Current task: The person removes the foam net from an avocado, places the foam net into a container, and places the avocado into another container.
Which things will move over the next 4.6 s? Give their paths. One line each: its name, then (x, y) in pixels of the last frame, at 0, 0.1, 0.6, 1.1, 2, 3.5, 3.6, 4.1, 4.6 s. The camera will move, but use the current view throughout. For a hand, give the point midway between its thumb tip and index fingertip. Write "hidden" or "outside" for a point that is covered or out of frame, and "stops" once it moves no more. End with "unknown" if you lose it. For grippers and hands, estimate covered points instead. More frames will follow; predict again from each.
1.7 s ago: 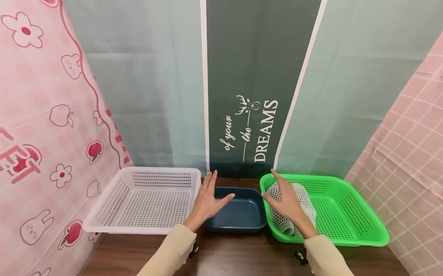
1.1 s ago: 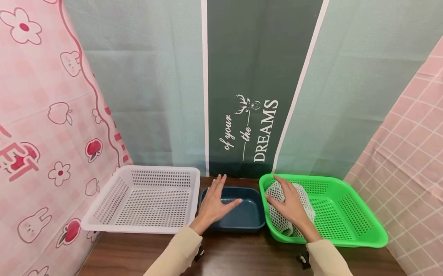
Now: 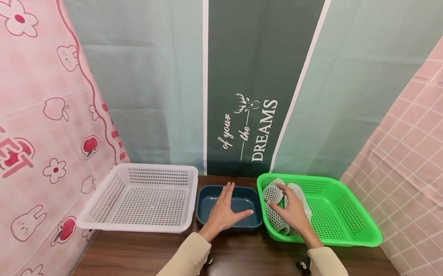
left hand: (247, 198) (248, 199) (252, 204) (256, 206) (267, 213) (280, 218) stops
right hand: (279, 195) (279, 196) (285, 202) (290, 206) (302, 210) (306, 216) (306, 216) (305, 218) (303, 219)

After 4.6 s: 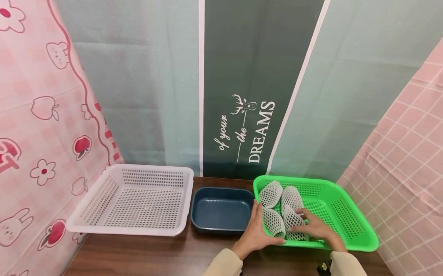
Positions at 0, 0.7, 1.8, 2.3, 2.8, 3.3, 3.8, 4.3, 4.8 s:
white foam net sleeve: (293, 224) (293, 223) (294, 224) (294, 223) (294, 221) (295, 220) (297, 219) (298, 217) (298, 215)
dark green avocado: (294, 225) (294, 223) (294, 223) (294, 222) (295, 220) (297, 218) (298, 217) stops
left hand: (278, 221) (278, 222) (277, 222) (276, 221) (273, 216) (270, 213) (267, 208) (262, 206) (260, 206)
right hand: (299, 223) (297, 225) (296, 225) (297, 224) (298, 221) (298, 217) (299, 214) (300, 212) (299, 210)

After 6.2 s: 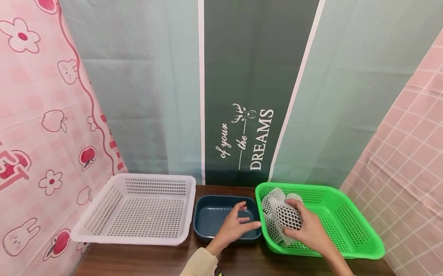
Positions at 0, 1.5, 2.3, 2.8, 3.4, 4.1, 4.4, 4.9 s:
white foam net sleeve: (287, 219) (267, 228) (262, 227) (258, 222) (253, 222) (248, 226) (246, 231) (244, 237)
dark green avocado: (289, 219) (270, 228) (265, 227) (260, 222) (255, 222) (249, 225) (246, 230) (244, 237)
left hand: (256, 214) (263, 217) (259, 221) (253, 216) (245, 211) (242, 217) (241, 226) (239, 236)
right hand: (289, 218) (271, 231) (268, 227) (270, 222) (269, 220) (263, 224) (261, 230) (258, 235)

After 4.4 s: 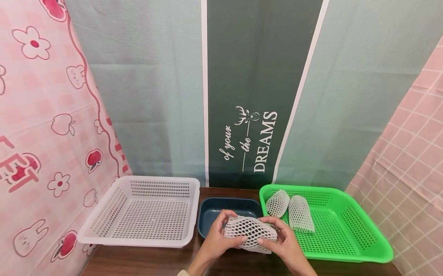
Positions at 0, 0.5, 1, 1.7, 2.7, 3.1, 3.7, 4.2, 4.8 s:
white foam net sleeve: (251, 234) (249, 240) (244, 249) (239, 261) (235, 268) stops
dark green avocado: (251, 232) (249, 239) (244, 248) (239, 260) (235, 268) stops
left hand: (245, 229) (243, 238) (239, 248) (234, 260) (231, 269) (231, 269) (220, 256) (221, 267) (223, 269)
right hand: (266, 232) (263, 238) (259, 246) (253, 259) (249, 267) stops

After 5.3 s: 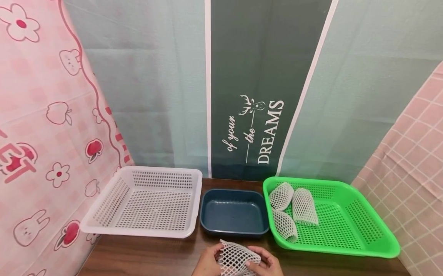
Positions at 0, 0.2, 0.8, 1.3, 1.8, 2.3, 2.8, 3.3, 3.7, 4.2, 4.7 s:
white foam net sleeve: (238, 259) (238, 260) (244, 263) (248, 262) (247, 259) (249, 245) (243, 224) (237, 213) (234, 206) (231, 209) (229, 214)
dark green avocado: (236, 260) (234, 260) (228, 260) (228, 260) (220, 256) (209, 248) (193, 226) (177, 206) (176, 199) (176, 200) (178, 209)
left hand: (232, 263) (233, 264) (228, 263) (231, 264) (221, 258) (207, 250) (192, 230) (179, 209) (179, 203) (181, 203) (182, 213)
right hand: (252, 258) (252, 259) (260, 259) (265, 256) (270, 257) (272, 241) (265, 225) (258, 215) (251, 206) (243, 205) (242, 211)

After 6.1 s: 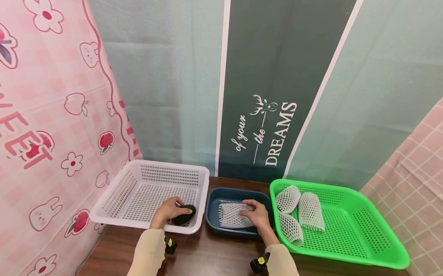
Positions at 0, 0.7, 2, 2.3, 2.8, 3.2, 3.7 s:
left hand: (189, 212) (190, 209) (182, 188) (185, 183) (192, 183) (200, 182) (214, 185)
right hand: (246, 209) (243, 212) (249, 204) (254, 203) (263, 204) (272, 205) (281, 207)

